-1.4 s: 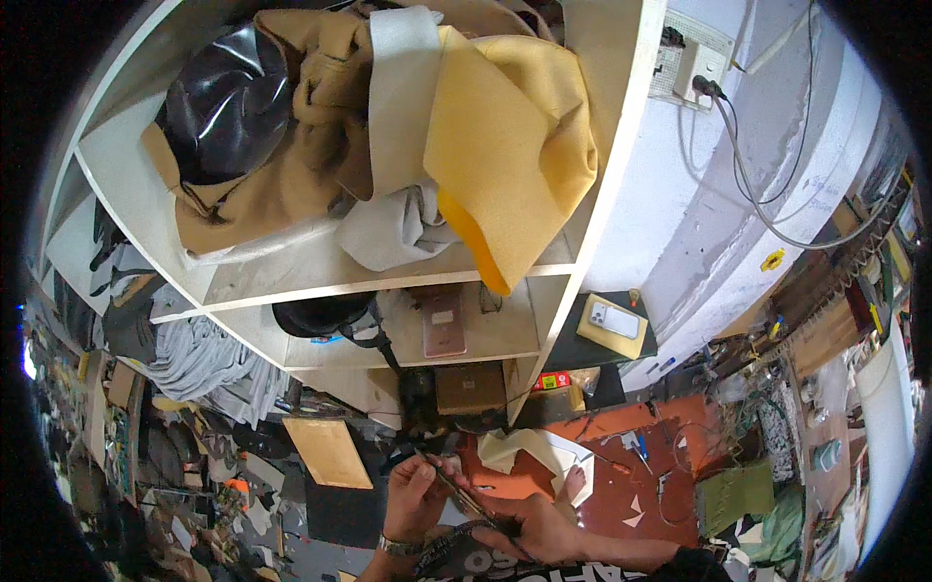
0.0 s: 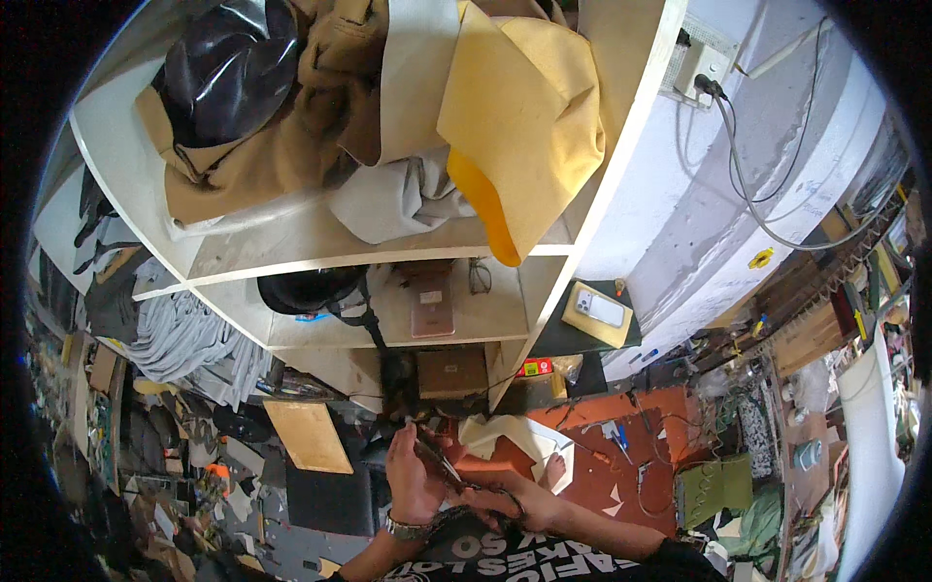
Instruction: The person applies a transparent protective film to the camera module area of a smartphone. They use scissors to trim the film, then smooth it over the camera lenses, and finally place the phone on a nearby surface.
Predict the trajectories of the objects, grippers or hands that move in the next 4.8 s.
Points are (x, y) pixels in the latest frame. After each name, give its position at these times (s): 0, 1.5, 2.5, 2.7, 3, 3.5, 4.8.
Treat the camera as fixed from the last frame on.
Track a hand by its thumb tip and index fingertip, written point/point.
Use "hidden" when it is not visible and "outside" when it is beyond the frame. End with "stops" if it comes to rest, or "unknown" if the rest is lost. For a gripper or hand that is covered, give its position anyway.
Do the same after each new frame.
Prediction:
black-handled scissors: (463, 486) (516, 311) stops
silver smartphone in clear case: (600, 307) (600, 307) (596, 306) (618, 329) (670, 345) (711, 365) (719, 371)
small transparent protective film: hidden (442, 464) (526, 450) (561, 387) (608, 367) (641, 385) hidden
left hand: (409, 427)/(421, 433) (438, 439)/(447, 439) (518, 432)/(519, 441) (563, 398)/(562, 389) (609, 366)/(605, 359) (630, 406)/(631, 399) (642, 416)/(628, 373)
right hand: (466, 496)/(452, 492) (465, 448)/(457, 434) (584, 330)/(594, 304) (593, 369)/(609, 335) (618, 408)/(639, 366) (662, 404)/(658, 374) (672, 402)/(673, 387)

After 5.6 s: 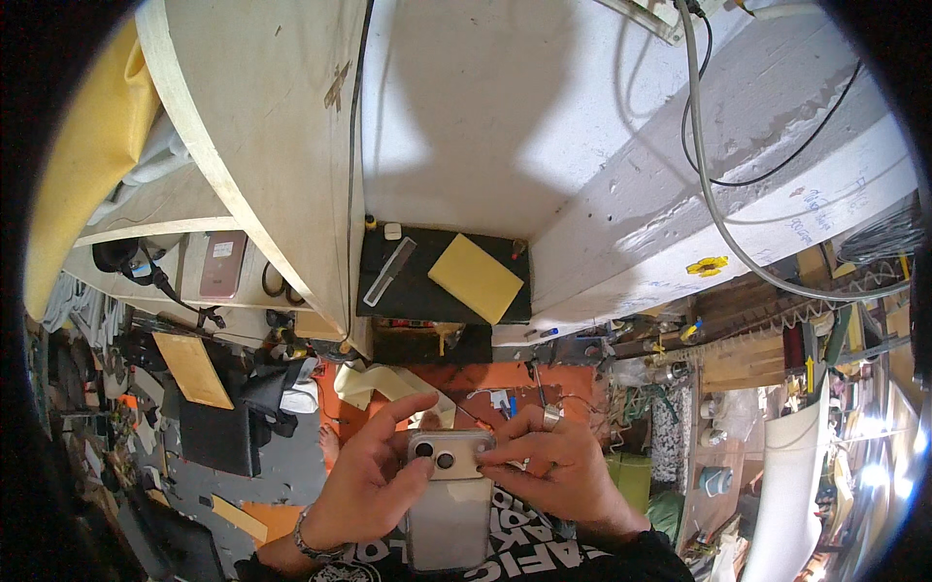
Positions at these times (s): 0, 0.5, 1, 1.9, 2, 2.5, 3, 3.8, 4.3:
silver smartphone in clear case: (449, 501) (454, 498) (459, 495) (460, 497) (458, 497) (485, 502) outside outside outside
left hand: (432, 462)/(426, 393) (435, 463)/(434, 396) (441, 463)/(437, 390) (441, 465)/(446, 398) (443, 460)/(441, 393) (460, 478)/(441, 417) outside/(451, 542) outside outside
right hand: (488, 473)/(484, 455) (488, 456)/(480, 419) (490, 447)/(486, 416) (503, 448)/(486, 417) (502, 449)/(487, 418) (502, 446)/(483, 424) (505, 543)/(487, 531) outside outside

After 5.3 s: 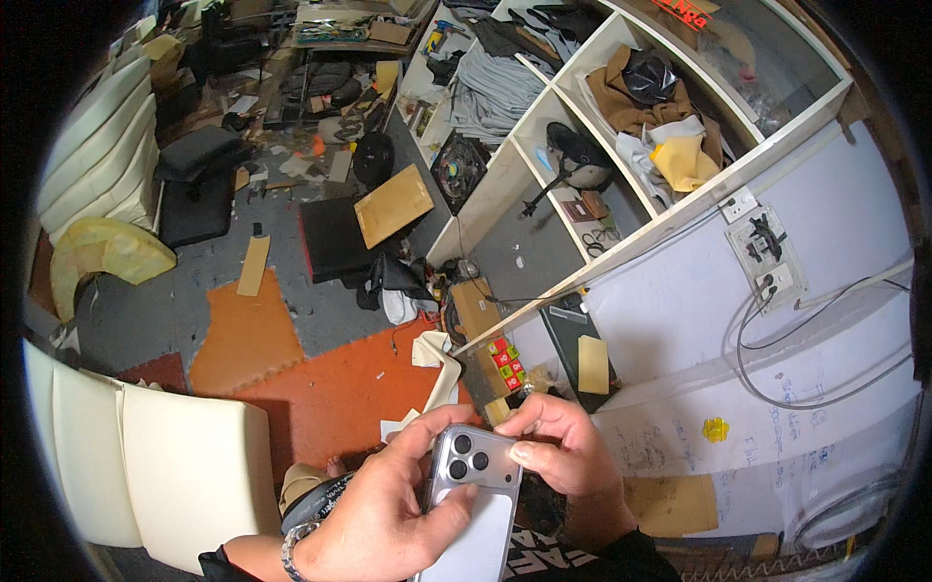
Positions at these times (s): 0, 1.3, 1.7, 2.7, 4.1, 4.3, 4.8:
silver smartphone in clear case: (469, 512) (478, 513) (470, 514) (484, 502) (487, 495) (490, 495) (495, 501)
right hand: (511, 452)/(499, 434) (522, 453)/(511, 435) (517, 453)/(504, 435) (528, 454)/(532, 441) (559, 474)/(550, 470) (560, 479)/(555, 473) (577, 487)/(559, 472)

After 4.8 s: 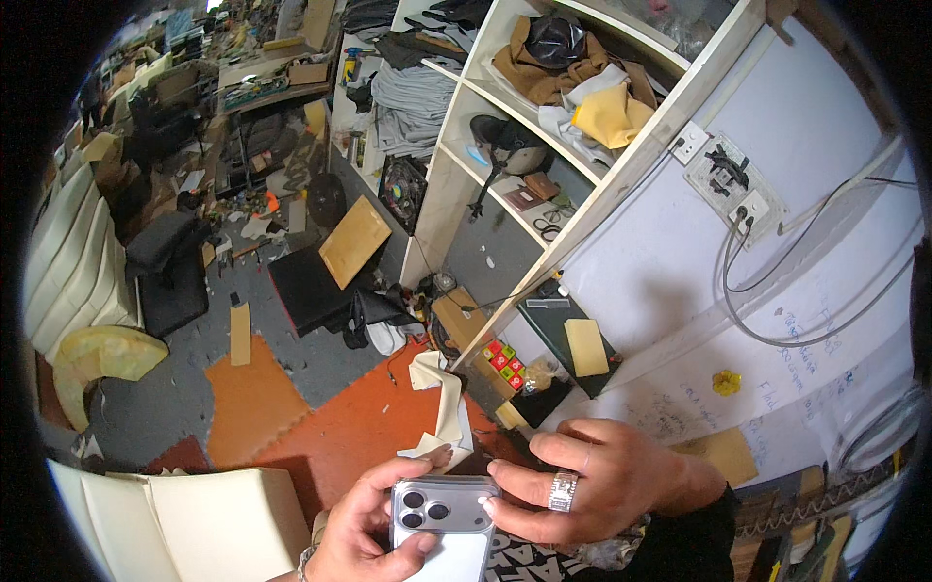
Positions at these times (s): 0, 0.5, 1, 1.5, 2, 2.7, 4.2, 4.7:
silver smartphone in clear case: (443, 538) (448, 542) (448, 543) (448, 542) (442, 541) (435, 539) (532, 334) (559, 320)
left hand: (435, 541)/(409, 460) (441, 543)/(419, 464) (441, 544)/(422, 464) (442, 543)/(423, 465) (435, 539)/(419, 461) (433, 522)/(416, 447) (529, 317)/(519, 294) (556, 304)/(549, 281)
right hand: (531, 513)/(499, 503) (533, 523)/(503, 509) (532, 520)/(499, 509) (530, 522)/(496, 507) (528, 523)/(495, 512) (480, 518)/(467, 491) (584, 352)/(584, 352) (614, 330)/(615, 325)

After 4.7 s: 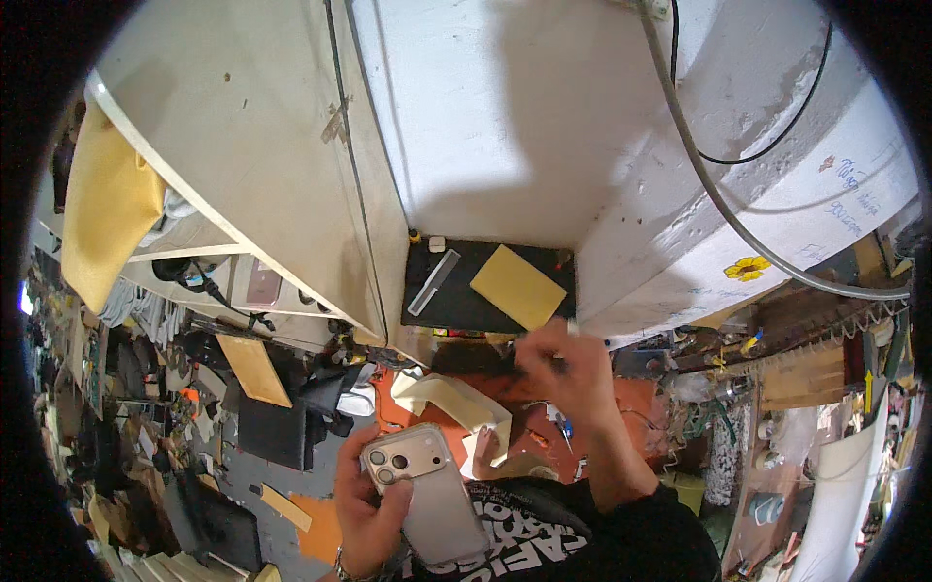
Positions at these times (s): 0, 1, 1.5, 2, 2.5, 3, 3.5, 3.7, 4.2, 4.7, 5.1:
silver smartphone in clear case: (427, 496) (436, 525) (435, 532) (423, 542) (433, 543) (446, 551) (445, 549) (448, 551) (446, 548) (425, 491) (400, 451)
left hand: (404, 483)/(371, 429) (416, 525)/(343, 458) (408, 514)/(378, 432) (402, 522)/(394, 430) (417, 528)/(423, 438) (434, 542)/(418, 444) (436, 535)/(393, 447) (433, 542)/(379, 461) (434, 544)/(377, 463) (402, 484)/(357, 420) (388, 456)/(379, 429)
right hand: (523, 364)/(520, 349) (500, 517)/(468, 492) outside (479, 565)/(495, 508) (473, 568)/(503, 500) (495, 571)/(520, 504) (502, 550)/(502, 505) (504, 539)/(491, 509) (499, 537)/(486, 499) (472, 492)/(464, 421) (402, 517)/(422, 427)

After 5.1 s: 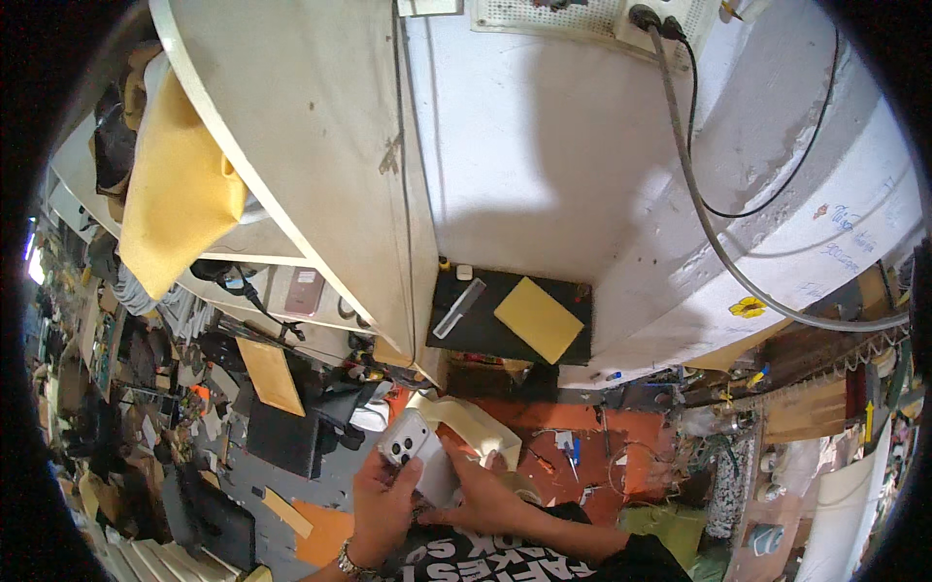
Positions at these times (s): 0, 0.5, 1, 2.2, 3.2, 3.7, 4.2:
silver smartphone in clear case: (424, 460) (350, 462) (273, 458) (240, 470) (231, 467) (238, 474) (239, 477)
left hand: (413, 463)/(406, 438) (333, 455)/(331, 435) (256, 443)/(259, 436) (234, 445)/(218, 423) (236, 444)/(225, 426) (238, 455)/(224, 431) (243, 460)/(226, 432)
right hand: (421, 520)/(445, 440) (356, 512)/(380, 437) (295, 495)/(292, 423) (328, 231)/(345, 218) (233, 433)/(225, 419) (247, 447)/(232, 430) (247, 452)/(232, 437)

